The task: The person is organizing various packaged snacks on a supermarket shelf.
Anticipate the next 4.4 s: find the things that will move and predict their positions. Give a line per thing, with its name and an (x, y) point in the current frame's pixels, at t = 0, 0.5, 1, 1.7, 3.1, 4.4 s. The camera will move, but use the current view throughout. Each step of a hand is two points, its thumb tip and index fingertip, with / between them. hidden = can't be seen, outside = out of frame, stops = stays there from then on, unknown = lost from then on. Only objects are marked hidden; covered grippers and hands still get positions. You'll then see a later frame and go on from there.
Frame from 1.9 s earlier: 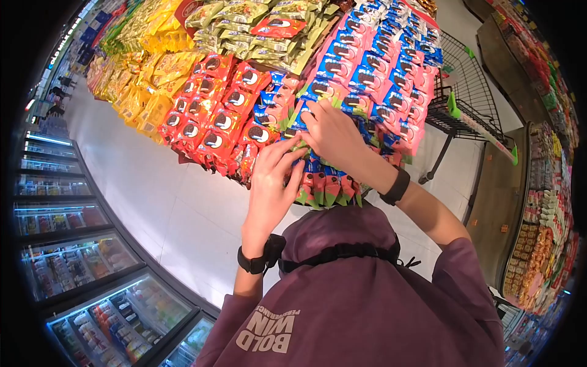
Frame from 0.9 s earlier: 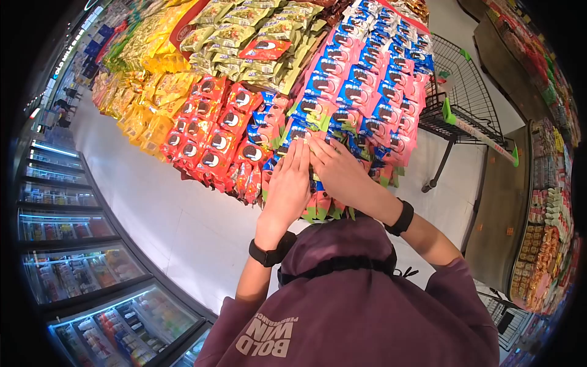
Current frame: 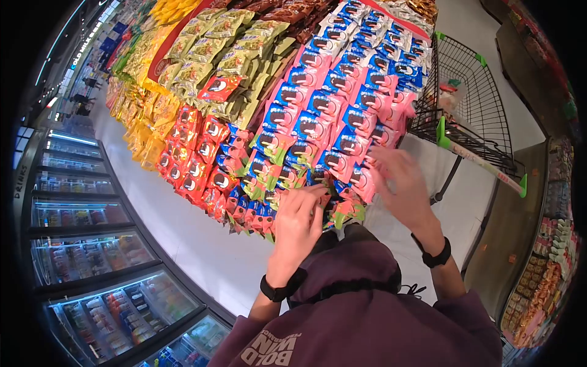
red Oreo cookie packet: (219, 87) (219, 87) (219, 87) (219, 87) (217, 89) (166, 188)
shopping cart with green-trimmed handle: (466, 115) (462, 101) (465, 111) (452, 135) (297, 153) (297, 153)
left hand: (317, 204)/(323, 192) (326, 209)/(333, 198) (308, 214)/(315, 204) (224, 242)/(225, 235) (168, 193)/(170, 189) (157, 177)/(157, 186)
right hand: (375, 172)/(375, 157) (449, 149)/(453, 141) (439, 162)/(446, 148) (423, 176)/(425, 163) (231, 83)/(238, 91) (174, 181)/(180, 188)

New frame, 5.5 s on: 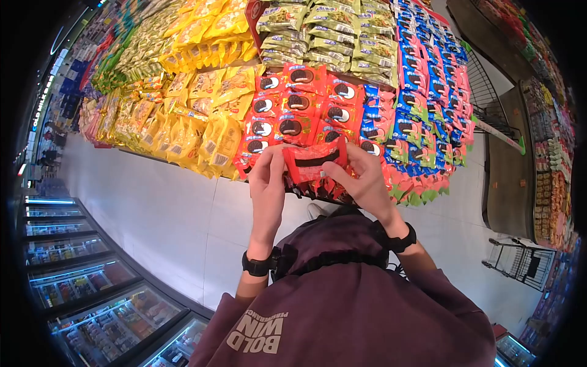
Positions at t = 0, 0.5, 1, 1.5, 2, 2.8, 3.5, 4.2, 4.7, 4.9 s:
red Oreo cookie packet: (316, 161) (321, 156) (329, 157) (329, 162) (323, 180) (321, 171) (331, 170) (331, 163) (328, 159) (329, 158)
left hand: (285, 152)/(291, 149) (323, 168)/(309, 147) (328, 171)/(316, 153) (315, 172)/(316, 152) (320, 193)/(316, 172) (321, 176)/(310, 145) (311, 171)/(311, 182) (305, 155)/(306, 164) (301, 152)/(303, 158) (300, 153)/(303, 160)
right hand: (324, 167)/(324, 159) (330, 160)/(330, 135) (335, 165)/(339, 141) (322, 169)/(338, 145) (332, 187)/(330, 170) (324, 190)/(323, 164) (333, 162)/(330, 159) (353, 155)/(354, 162) (348, 166)/(346, 177) (350, 163)/(351, 175)

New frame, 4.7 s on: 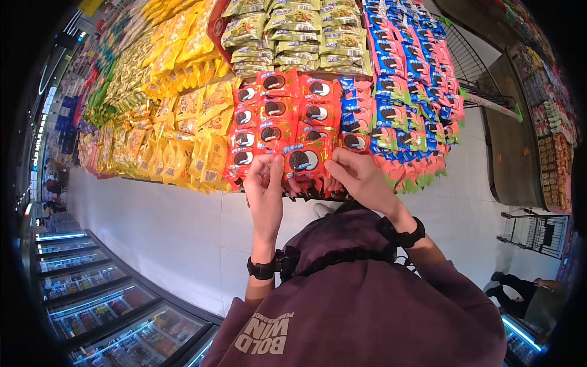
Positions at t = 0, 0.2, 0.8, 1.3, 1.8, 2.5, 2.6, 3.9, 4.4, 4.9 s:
red Oreo cookie packet: (305, 160) (306, 159) (317, 147) (325, 104) (316, 86) (326, 86) (327, 85) (327, 91) stops
left hand: (278, 157)/(283, 162) (279, 158)/(282, 164) (293, 142)/(294, 148) (276, 130)/(277, 128) (296, 135)/(295, 122) (319, 95)/(318, 84) (320, 95)/(319, 85) (313, 94)/(318, 87) (306, 101)/(316, 91) (313, 102)/(317, 91)
right hand: (328, 163)/(329, 175) (330, 160)/(334, 172) (323, 167)/(314, 128) (332, 116)/(326, 90) (321, 94)/(321, 84) (340, 84)/(346, 92) (338, 83)/(345, 93) (332, 98)/(325, 79) (332, 99)/(325, 83) (334, 99)/(329, 89)

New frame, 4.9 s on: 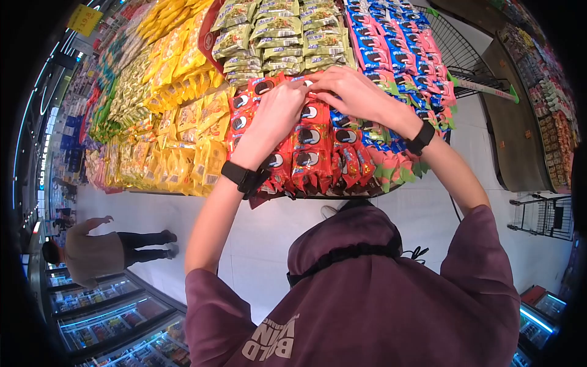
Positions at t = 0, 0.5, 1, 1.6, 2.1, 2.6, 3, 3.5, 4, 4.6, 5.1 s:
left hand: (300, 101)/(304, 91) (299, 177)/(296, 160) (355, 148)/(355, 132) (400, 123)/(399, 112) (403, 111)/(401, 102) (393, 114)/(390, 106) (395, 124)/(392, 115) (373, 158)/(372, 147) (338, 199)/(337, 190) (285, 266)/(282, 260) (269, 237)/(266, 231)
right hand: (320, 96)/(314, 88) (373, 161)/(367, 150) (358, 181)/(355, 171) (435, 125)/(429, 112) (444, 105)/(441, 94) (441, 80)/(437, 71) (451, 78)/(449, 71) (455, 86)/(454, 78) (450, 102)/(448, 97) (417, 113)/(416, 102) (318, 137)/(313, 129)

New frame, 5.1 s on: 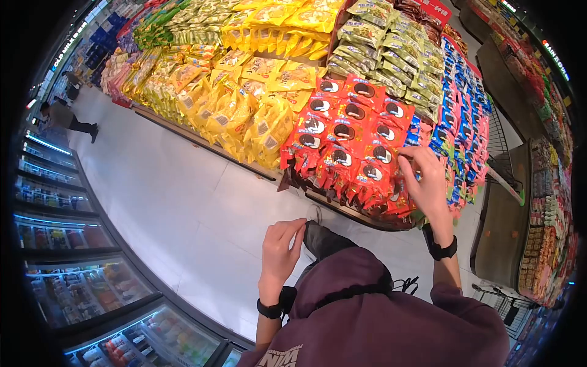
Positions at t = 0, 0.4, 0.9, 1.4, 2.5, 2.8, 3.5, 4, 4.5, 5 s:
long gold-wrapped snack bar: hidden (240, 91) (240, 91) (234, 85) (190, 77) (189, 75) (194, 84) (191, 89) stops
left hand: (302, 229)/(304, 221) (270, 170)/(273, 158) (236, 118)/(238, 107) (183, 100)/(184, 92) (176, 75)/(185, 68) (166, 72)/(176, 67) (159, 70)/(181, 70) (160, 77)/(173, 69) (167, 95)/(168, 73) (170, 88)/(170, 74)
right hand: (403, 161)/(402, 153) (344, 128)/(344, 120) (275, 113)/(271, 100) (228, 87)/(240, 79) (172, 80)/(173, 61) (194, 60)/(204, 60) (204, 72)/(206, 80) (189, 93)/(194, 78) (185, 93)/(191, 77) (179, 89)/(184, 74)

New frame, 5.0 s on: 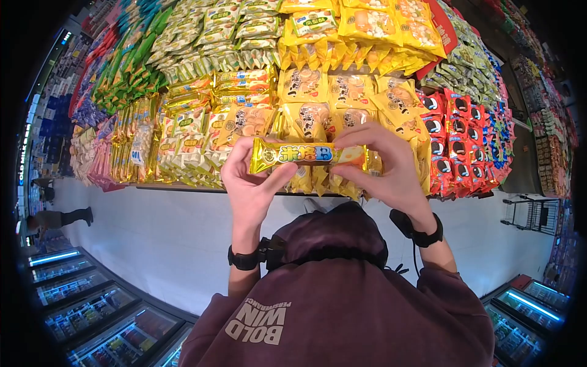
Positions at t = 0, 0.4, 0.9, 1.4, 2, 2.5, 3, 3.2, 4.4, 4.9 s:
long gold-wrapped snack bar: (309, 154) (317, 162) (309, 164) (316, 165) (327, 162) (322, 164) (329, 162) (331, 162) (377, 171) (414, 171)
left hand: (294, 167)/(271, 142) (300, 173)/(280, 141) (305, 177)/(285, 153) (313, 181)/(295, 154) (313, 175)/(298, 149) (309, 179)/(297, 163) (313, 173)/(292, 135) (306, 175)/(289, 140) (315, 156)/(336, 145) (370, 154)/(379, 143)
right hand: (336, 169)/(338, 143) (341, 170)/(342, 152) (340, 162)/(342, 148) (350, 153)/(344, 153) (358, 161)/(357, 149) (350, 180)/(352, 154) (353, 178)/(358, 150) (355, 179)/(363, 148) (420, 155)/(416, 157) (445, 164)/(442, 166)

